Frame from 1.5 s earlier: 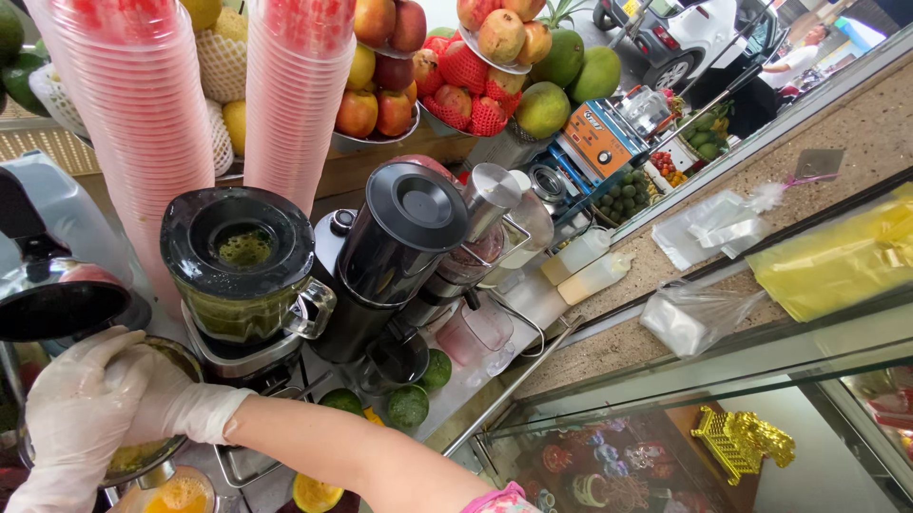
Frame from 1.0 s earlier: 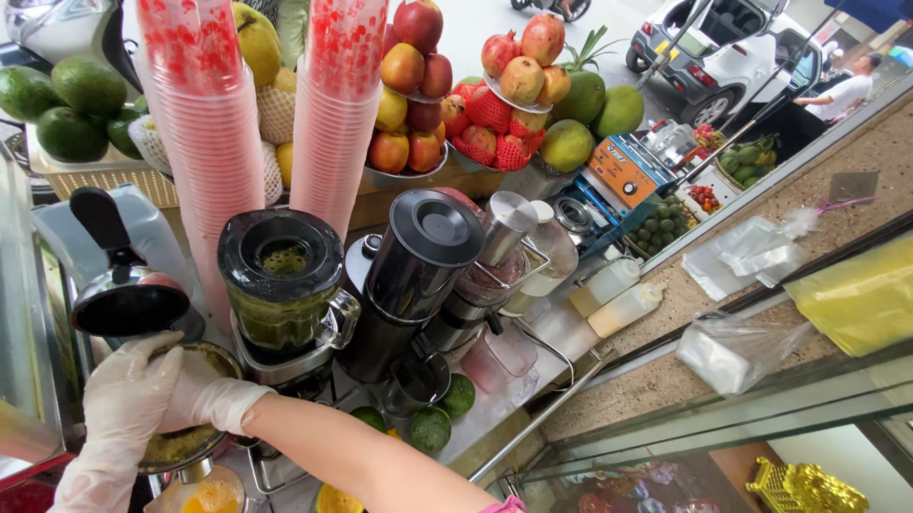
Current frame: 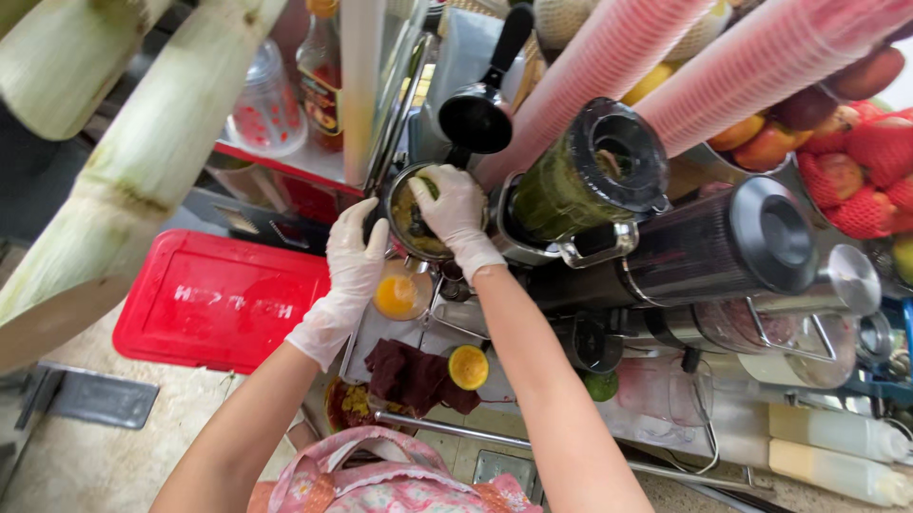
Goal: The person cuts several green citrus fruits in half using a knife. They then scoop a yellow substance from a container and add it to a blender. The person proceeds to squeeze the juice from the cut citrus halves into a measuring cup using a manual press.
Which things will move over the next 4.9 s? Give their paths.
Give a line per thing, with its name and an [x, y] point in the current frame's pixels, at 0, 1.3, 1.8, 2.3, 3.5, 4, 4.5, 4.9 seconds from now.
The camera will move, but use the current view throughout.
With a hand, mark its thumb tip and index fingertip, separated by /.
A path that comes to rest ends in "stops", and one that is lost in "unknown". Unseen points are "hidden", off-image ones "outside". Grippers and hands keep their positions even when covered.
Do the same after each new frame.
left hand: [383, 223]/[372, 201] [487, 199]/[483, 197] [477, 207]/[479, 200] [494, 201]/[486, 191] [493, 206]/[490, 197] [499, 198]/[499, 189] [346, 240]/[353, 227] [344, 291]/[352, 280]
right hand: [414, 182]/[419, 177] [413, 207]/[442, 186] [414, 209]/[451, 187] [423, 211]/[448, 184] [432, 217]/[450, 192] [426, 202]/[451, 175] [424, 189]/[431, 179] [416, 199]/[421, 185]

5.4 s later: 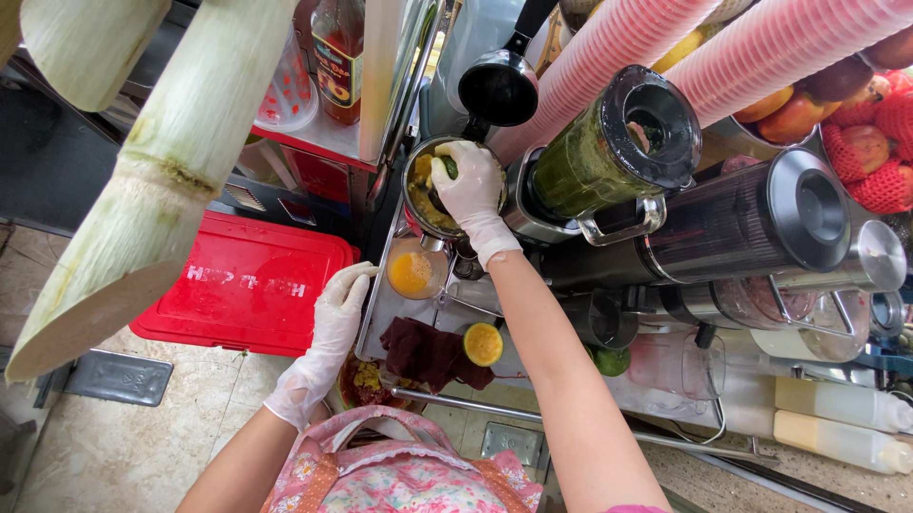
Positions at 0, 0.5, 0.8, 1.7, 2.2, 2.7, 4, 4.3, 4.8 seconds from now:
squeezed green citrus half: [447, 168] [455, 167] [516, 278] [480, 340] stops
green citrus fruit with orange flesh: hidden hidden hidden [528, 321] [540, 335] [416, 326] [382, 316] stops
cut green citrus half: hidden hidden hidden hidden [556, 350] [504, 322] hidden hidden hidden
yellow-handled knife: [538, 344] [538, 344] [536, 343] [532, 339] [559, 336] [545, 351] [545, 351] [545, 351] hidden
left hand: [364, 279]/[373, 270] [364, 285]/[373, 276] [382, 290]/[390, 279] [513, 327]/[528, 300] [538, 368]/[552, 315] [399, 330]/[419, 307] [523, 167]/[517, 154] [514, 162]/[515, 142] [509, 161]/[510, 145]
right hand: [434, 162]/[439, 150] [440, 174]/[453, 141] [537, 267]/[514, 246] [544, 353]/[521, 342] [556, 337]/[528, 319] [545, 305]/[491, 291] [438, 172]/[451, 143] [438, 176]/[447, 145] [436, 183]/[449, 153]

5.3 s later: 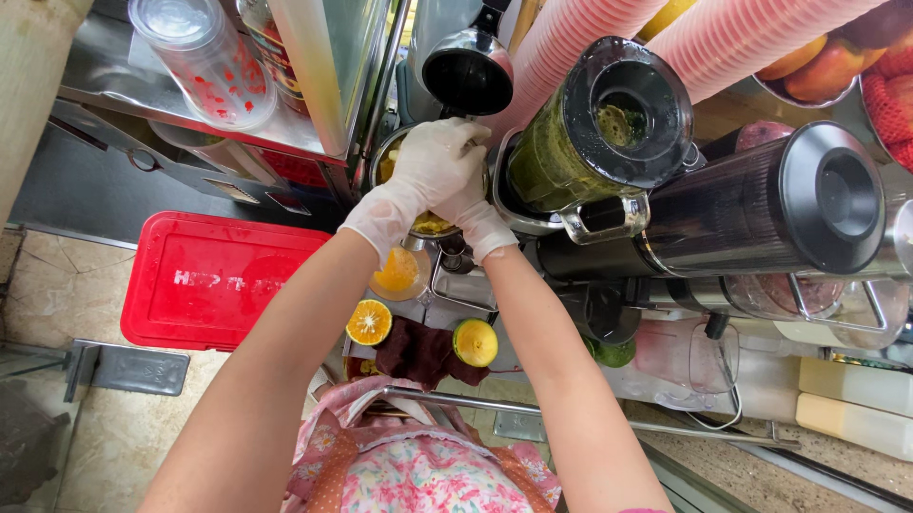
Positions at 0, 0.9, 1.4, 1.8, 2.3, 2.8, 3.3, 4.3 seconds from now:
left hand: [480, 153]/[484, 136] [479, 148]/[481, 134] [477, 149]/[481, 142] [440, 146]/[436, 150] [459, 148]/[450, 149] [460, 147]/[455, 146] [462, 132]/[452, 129] [493, 151]/[491, 137]
right hand: [415, 177]/[428, 145] [415, 172]/[430, 140] [417, 171]/[433, 144] [403, 144]/[421, 116] [407, 142]/[433, 118] [410, 144]/[438, 118] [412, 146]/[438, 114] [419, 174]/[442, 143]

